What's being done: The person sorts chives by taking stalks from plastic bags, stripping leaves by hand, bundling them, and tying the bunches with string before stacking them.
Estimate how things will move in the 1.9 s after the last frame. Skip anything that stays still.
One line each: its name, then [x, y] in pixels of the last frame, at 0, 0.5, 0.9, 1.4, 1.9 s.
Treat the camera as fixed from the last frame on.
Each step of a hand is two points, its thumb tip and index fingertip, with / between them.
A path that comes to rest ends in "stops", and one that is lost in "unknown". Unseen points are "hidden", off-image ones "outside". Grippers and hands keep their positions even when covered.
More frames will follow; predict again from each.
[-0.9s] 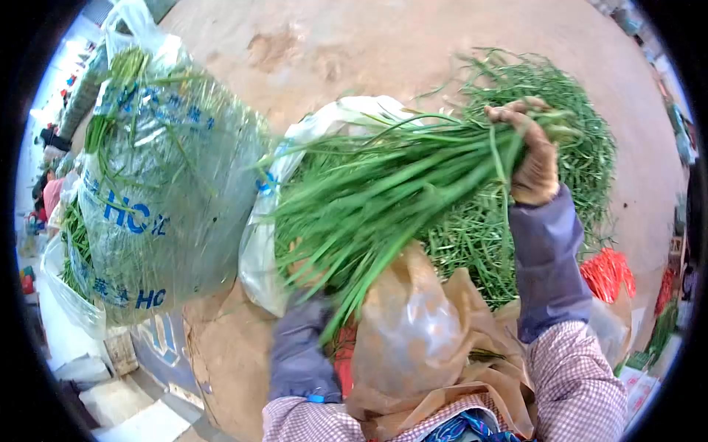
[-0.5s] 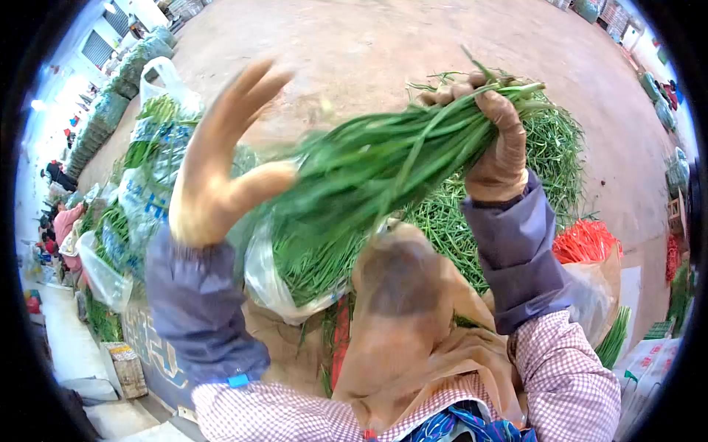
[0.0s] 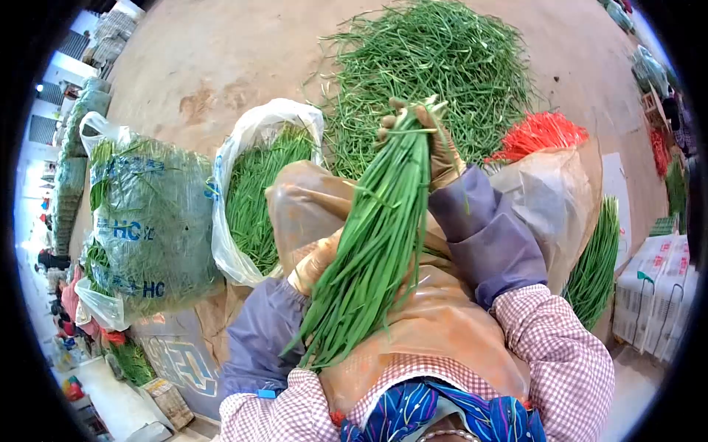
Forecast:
bunch of green chives: [378, 232] [361, 223] [355, 232] [298, 156] [291, 136]
left hand: [321, 244]/[385, 225] [379, 224]/[373, 215] [367, 198]/[371, 208] [321, 164]/[313, 160] [308, 142]/[303, 147]
right hand: [424, 108]/[397, 103] [362, 168]/[351, 178] [355, 185]/[352, 196] [368, 197]/[372, 193] [394, 175]/[400, 178]

